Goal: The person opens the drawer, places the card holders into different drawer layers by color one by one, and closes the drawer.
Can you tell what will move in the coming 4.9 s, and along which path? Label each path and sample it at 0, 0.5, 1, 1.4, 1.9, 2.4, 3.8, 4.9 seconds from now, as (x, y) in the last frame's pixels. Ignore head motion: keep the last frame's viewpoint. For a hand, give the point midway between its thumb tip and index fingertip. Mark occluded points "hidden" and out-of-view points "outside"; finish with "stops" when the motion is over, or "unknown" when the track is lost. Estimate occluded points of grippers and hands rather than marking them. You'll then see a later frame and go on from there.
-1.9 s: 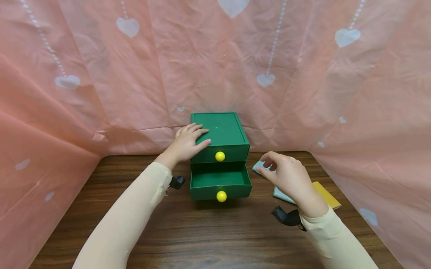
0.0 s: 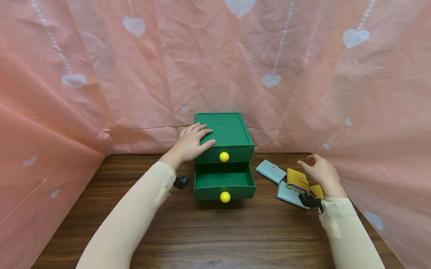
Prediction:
yellow card holder: (298, 180) (298, 180) (298, 180) (296, 181) (295, 180) (295, 179) (296, 173) (303, 160)
right hand: (307, 159) (304, 165) (302, 169) (299, 171) (296, 174) (295, 175) (298, 170) (306, 157)

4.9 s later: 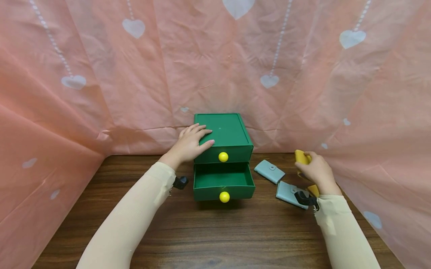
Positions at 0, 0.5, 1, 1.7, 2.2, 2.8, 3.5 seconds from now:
yellow card holder: (302, 160) (303, 155) (303, 148) (297, 143) (286, 143) (277, 143) (261, 148)
right hand: (305, 157) (306, 152) (306, 145) (297, 139) (287, 140) (277, 141) (261, 147)

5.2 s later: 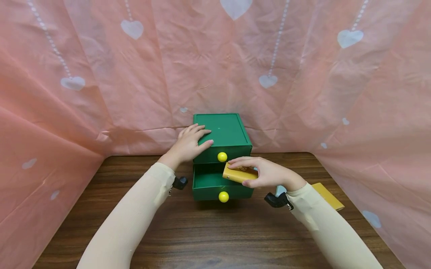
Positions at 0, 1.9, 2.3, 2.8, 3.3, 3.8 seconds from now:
yellow card holder: (239, 174) (228, 179) stops
right hand: (240, 175) (236, 174) (239, 173) (245, 172) (250, 171) (255, 169)

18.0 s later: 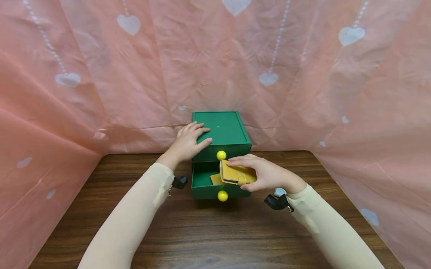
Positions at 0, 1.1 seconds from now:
yellow card holder: (237, 173) (226, 176)

